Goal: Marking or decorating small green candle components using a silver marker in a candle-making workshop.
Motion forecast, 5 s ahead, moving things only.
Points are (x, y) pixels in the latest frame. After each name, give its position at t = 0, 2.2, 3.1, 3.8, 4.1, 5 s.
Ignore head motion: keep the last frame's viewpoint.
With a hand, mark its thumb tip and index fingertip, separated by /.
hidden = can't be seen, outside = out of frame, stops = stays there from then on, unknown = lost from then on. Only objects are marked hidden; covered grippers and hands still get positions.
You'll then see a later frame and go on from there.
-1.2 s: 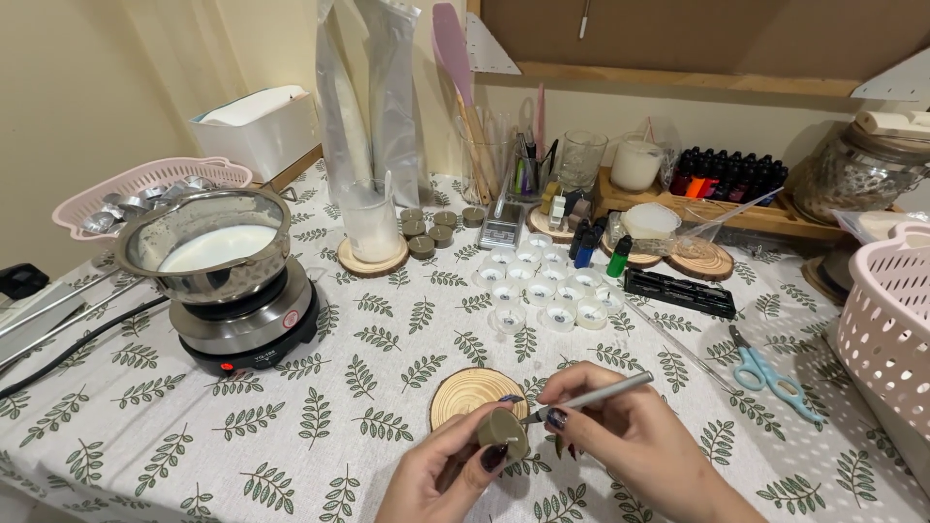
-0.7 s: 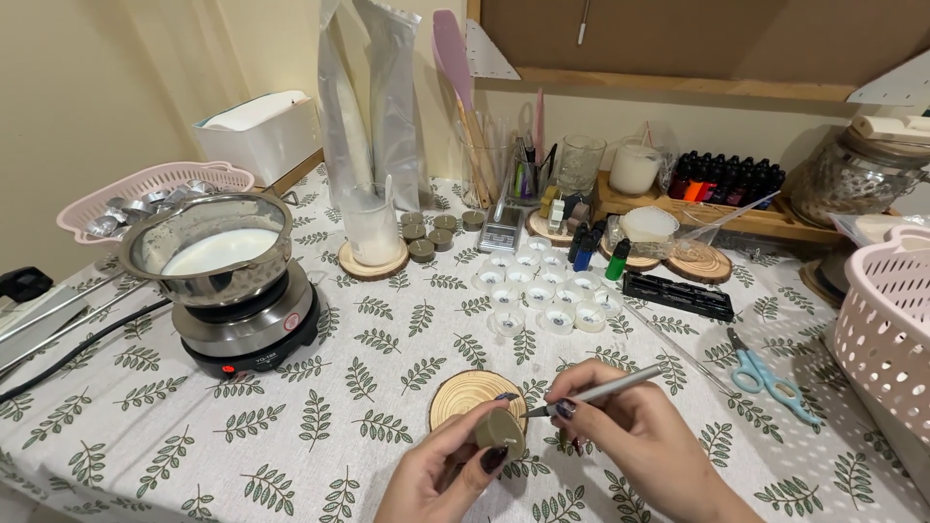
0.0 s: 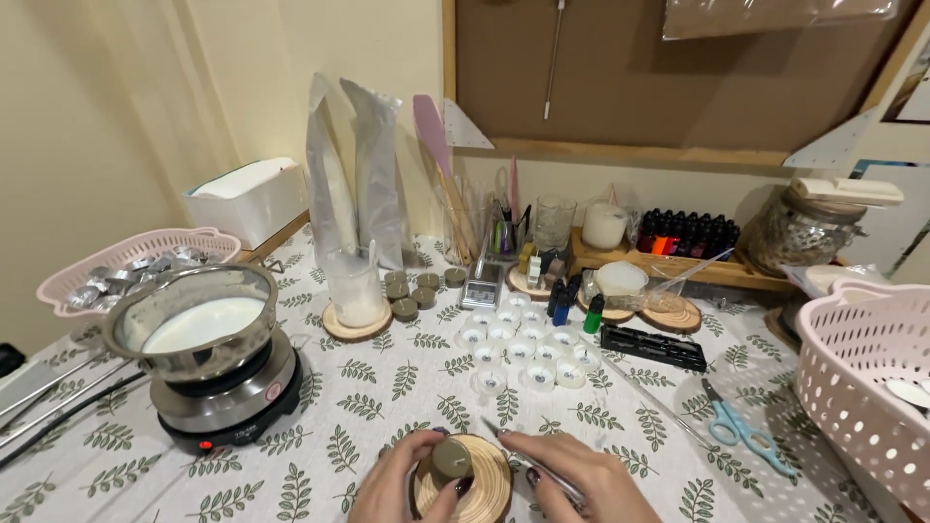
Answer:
silver pen-like craft tool: (535, 465) (515, 417) stops
black-handled craft knife: hidden (533, 192) (517, 521) (524, 498) (526, 493) (533, 498)
left hand: (448, 487)/(433, 428) (419, 473)/(414, 444) unknown
right hand: (545, 481)/(510, 436) (539, 191)/(536, 176) (556, 485)/(557, 493) (628, 410)/(620, 417) (581, 445)/(578, 442) (555, 460)/(528, 468)

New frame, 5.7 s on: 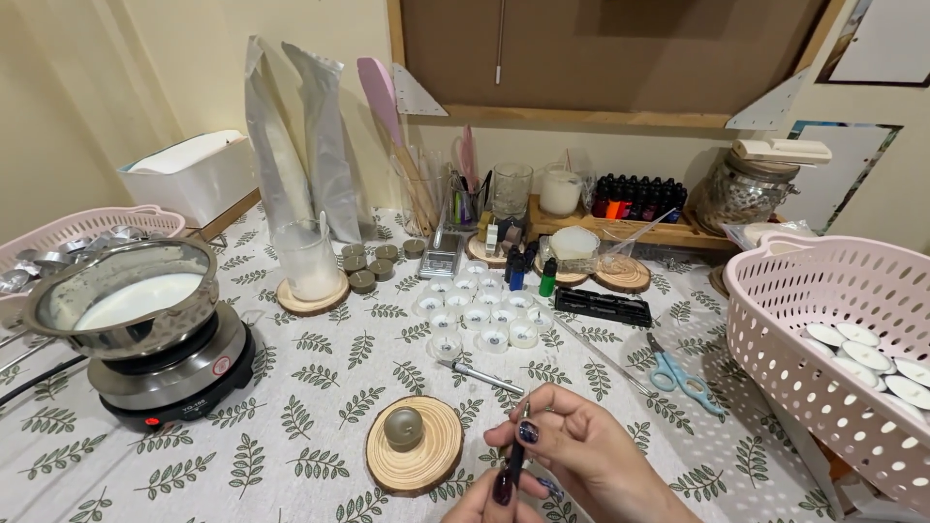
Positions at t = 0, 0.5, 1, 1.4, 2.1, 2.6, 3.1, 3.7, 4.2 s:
left hand: (504, 479)/(526, 492) (515, 493)/(506, 489) (519, 494)/(506, 492) (516, 484)/(491, 462) (503, 480)/(491, 468) (499, 494)/(515, 489) (486, 488)/(498, 495) (505, 482)/(499, 456) (509, 488)/(504, 483)
right hand: (532, 416)/(518, 417) (534, 422)/(516, 417) (539, 423)/(512, 412) (542, 415)/(525, 409) (545, 411)/(531, 405) (552, 407)/(536, 401) (550, 403)/(533, 397) stops

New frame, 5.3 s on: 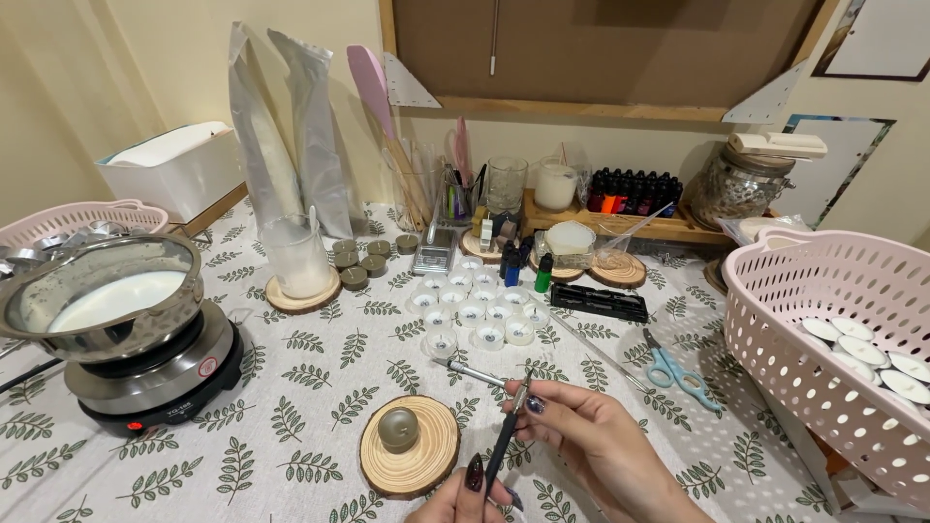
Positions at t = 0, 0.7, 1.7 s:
left hand: (475, 475)/(496, 497) (475, 467)/(496, 474) (495, 473)/(503, 464)
right hand: (543, 403)/(515, 389) (515, 429)/(507, 426) (533, 405)/(523, 410)

